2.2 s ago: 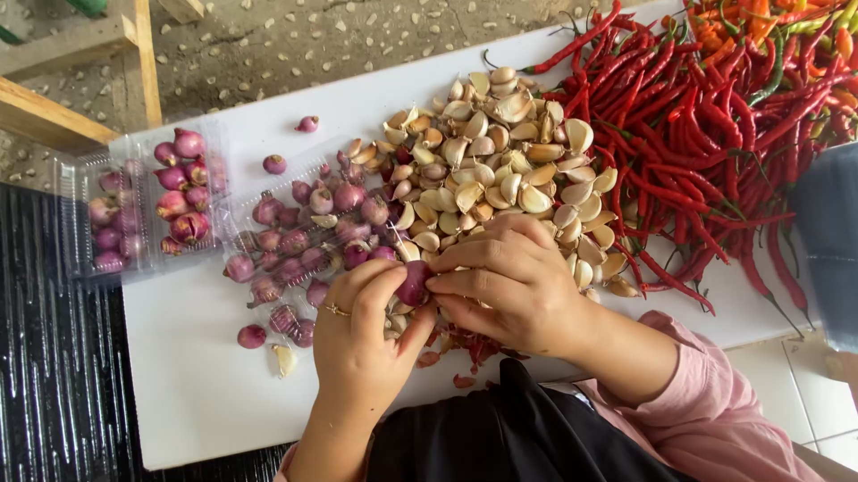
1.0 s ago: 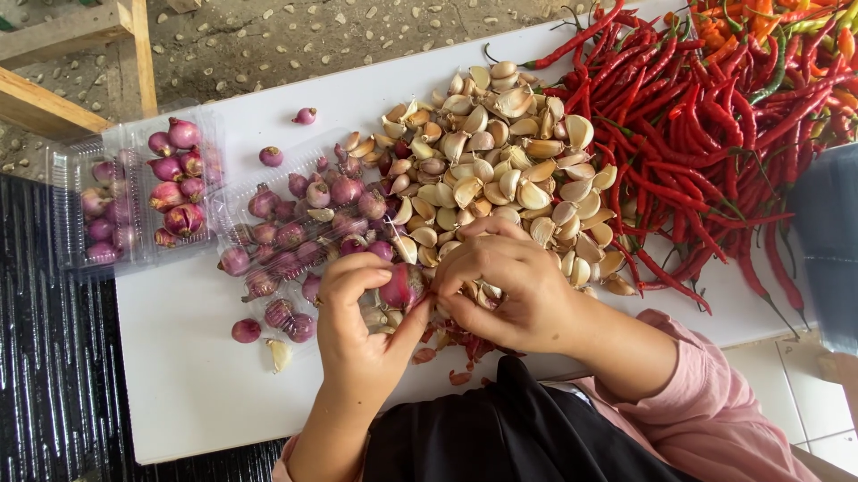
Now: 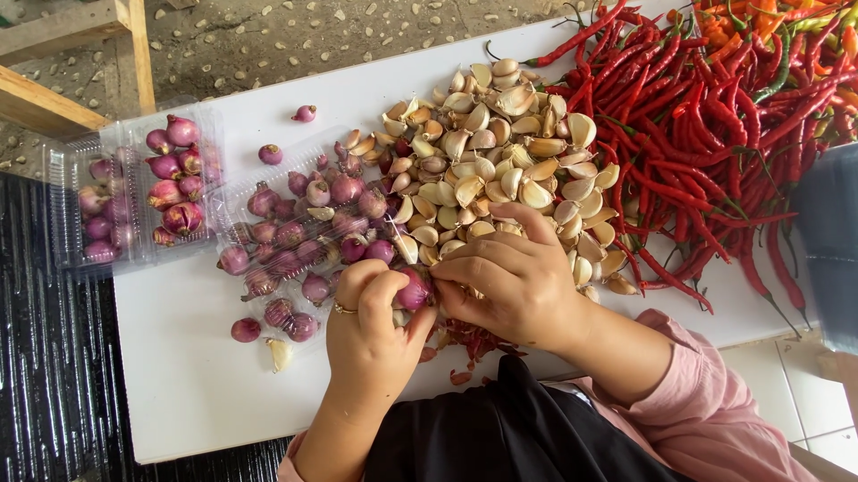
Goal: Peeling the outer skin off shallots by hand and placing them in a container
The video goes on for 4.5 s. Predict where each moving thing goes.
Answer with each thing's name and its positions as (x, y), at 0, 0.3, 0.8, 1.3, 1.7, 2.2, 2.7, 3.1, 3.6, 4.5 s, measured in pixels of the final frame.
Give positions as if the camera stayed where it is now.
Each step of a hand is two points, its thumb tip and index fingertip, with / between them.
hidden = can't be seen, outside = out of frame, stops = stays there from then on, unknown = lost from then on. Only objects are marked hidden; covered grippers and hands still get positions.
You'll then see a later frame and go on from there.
large purple shallot: (412, 289) (415, 285) (408, 302) (404, 279) (412, 278) (416, 287) (424, 287) (425, 283) (421, 277) (388, 273)
left hand: (426, 290)/(400, 277) (437, 295)/(403, 270) (408, 331)/(406, 274) (414, 306)/(403, 259) (429, 305)/(416, 262) (432, 301)/(430, 253) (441, 306)/(438, 266) (440, 302)/(433, 266) (429, 291)/(427, 256) (409, 297)/(361, 270)
right hand: (433, 274)/(439, 270) (459, 263)/(459, 263) (475, 269)/(473, 266) (466, 309)/(462, 310) (465, 324)/(466, 300) (441, 299)/(419, 280) (447, 276)/(446, 278) (447, 279)/(441, 274) (444, 276)/(441, 270) (458, 323)/(459, 326)

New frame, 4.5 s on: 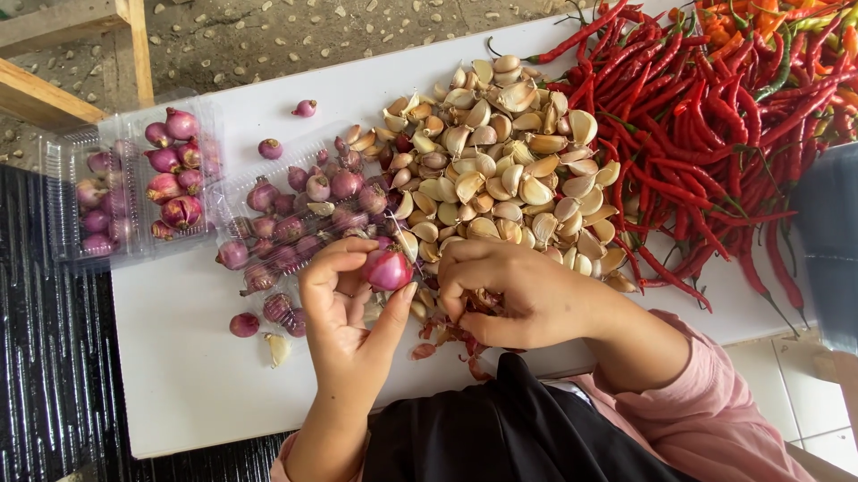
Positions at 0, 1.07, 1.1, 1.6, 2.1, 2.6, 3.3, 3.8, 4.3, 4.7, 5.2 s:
large purple shallot: (389, 269) (396, 270) (398, 270) (416, 261) (424, 261) (425, 266) (404, 307) (393, 288) (407, 264) (412, 257) (423, 261)
left hand: (409, 293)/(362, 265) (390, 290)/(367, 257) (394, 291)/(367, 253) (425, 286)/(394, 254) (430, 281)/(408, 246) (419, 272)/(423, 235) (386, 285)/(426, 286) (364, 276)/(407, 269) (379, 268)/(396, 244) (393, 274)/(387, 242) (422, 284)/(403, 255)
right hand: (458, 319)/(460, 322) (456, 310)/(449, 303) (450, 304)/(445, 294) (439, 262)/(439, 252) (447, 261)/(455, 257) (451, 274)/(455, 269) (466, 262)/(464, 260) (457, 297)/(465, 289) (465, 314)/(468, 310) (447, 278)/(441, 272) (446, 262)/(444, 262)

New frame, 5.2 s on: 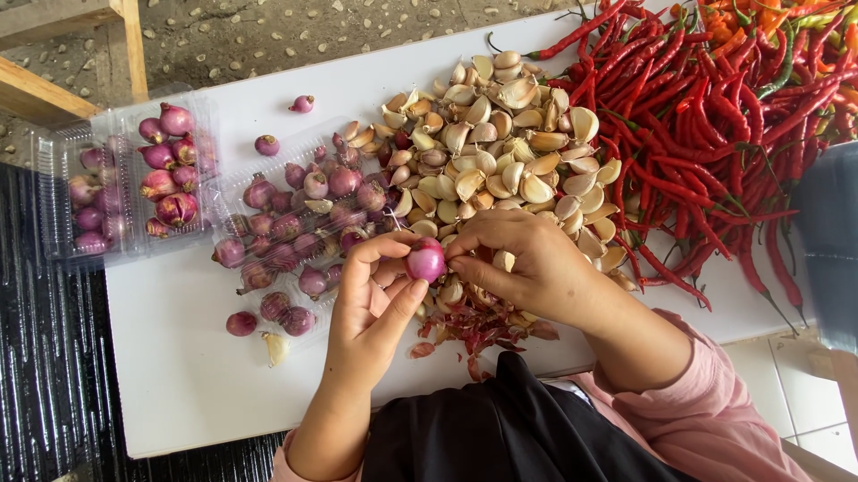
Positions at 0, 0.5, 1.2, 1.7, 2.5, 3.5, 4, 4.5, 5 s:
large purple shallot: (425, 260) (426, 268) (391, 283) (412, 260) (411, 270) (308, 283) (333, 294) stops
left hand: (424, 284)/(404, 254) (438, 281)/(423, 247) (365, 260)/(412, 264) (405, 276)/(410, 239) (432, 281)/(405, 246) (322, 299)/(287, 268) (338, 305)/(314, 276) (264, 288)/(227, 273) (252, 297)/(220, 276)
right hand: (449, 261)/(446, 261) (447, 279)/(454, 272) (458, 296)/(461, 296) (473, 307)/(470, 314) (474, 331)/(469, 332) (456, 294)/(454, 286) (443, 303)/(442, 290) (408, 192)/(398, 175) (389, 210)/(385, 180)

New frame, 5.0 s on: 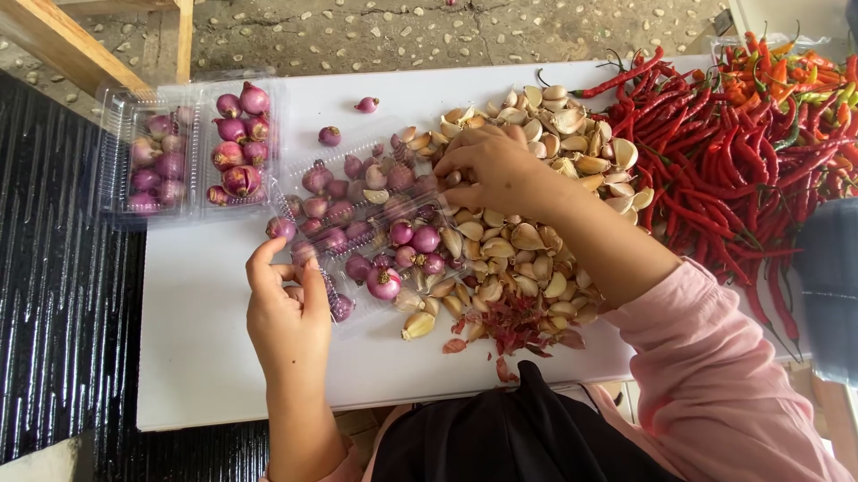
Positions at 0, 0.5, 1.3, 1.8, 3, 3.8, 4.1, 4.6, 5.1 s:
small pinkish shallot: (428, 187) (491, 236) (483, 248) (486, 251) (484, 249) (489, 253) (487, 248) (491, 261) (453, 245)
left hand: (305, 269)/(280, 245) (440, 286)/(412, 246) (493, 273)/(472, 233) (496, 272)/(481, 234) (493, 266)/(492, 224) (500, 266)/(498, 230) (493, 264)/(495, 227) (494, 271)/(491, 252) (473, 262)/(443, 234)
right hand: (443, 206)/(440, 179) (509, 251)/(486, 227) (509, 245)/(513, 229) (514, 233)/(515, 235) (512, 236)/(519, 243) (513, 238)/(524, 242) (513, 235)/(519, 238) (514, 250)/(516, 251) (515, 275)/(512, 274)

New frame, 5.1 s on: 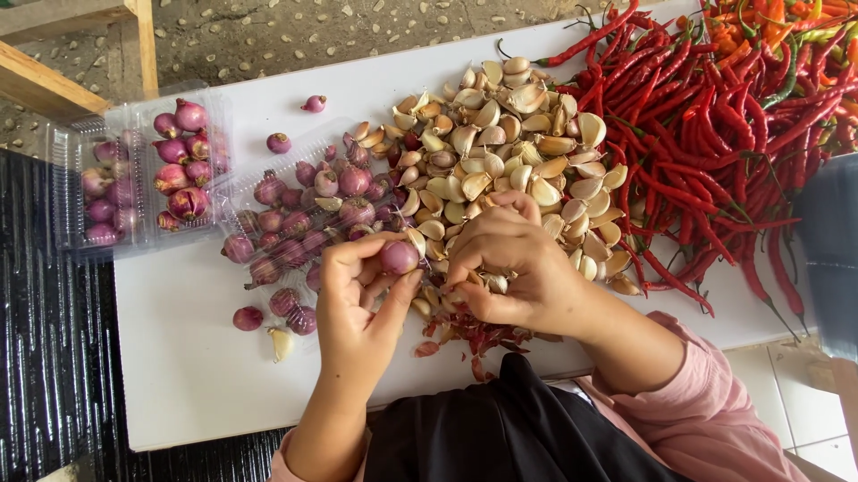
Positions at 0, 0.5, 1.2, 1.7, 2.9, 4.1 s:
small pinkish shallot: (398, 256) (408, 260) (431, 270) (414, 256) (420, 269) (434, 273)
left hand: (416, 275)/(381, 248) (417, 286)/(402, 244) (441, 276)/(435, 256) (430, 273)/(415, 239) (423, 283)/(418, 240) (437, 287)/(435, 252)
right hand: (451, 291)/(452, 288) (476, 323)/(474, 316) (445, 263)/(450, 255) (446, 275)/(448, 266) (461, 313)/(469, 306) (453, 266)/(453, 260)

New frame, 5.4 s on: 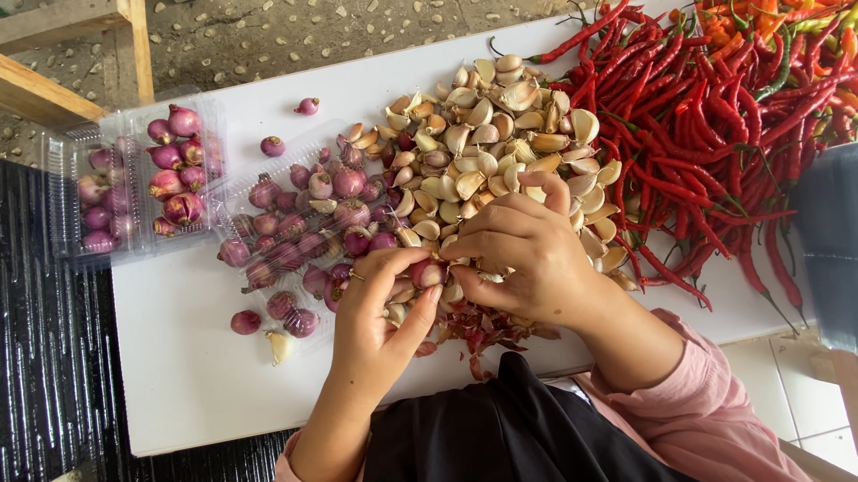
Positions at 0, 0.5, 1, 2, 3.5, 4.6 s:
small pinkish shallot: (426, 274) (424, 270) (430, 271) (428, 268) (429, 274) (429, 292)
left hand: (434, 288)/(429, 252) (431, 285)/(429, 250) (446, 286)/(431, 253) (450, 290)/(425, 254) (432, 289)/(437, 248) (428, 313)/(417, 252)
right hand: (450, 262)/(443, 257) (455, 250)/(456, 258) (448, 254)/(463, 253) (442, 265)/(447, 259) (448, 264)/(455, 257) (467, 232)/(477, 229)

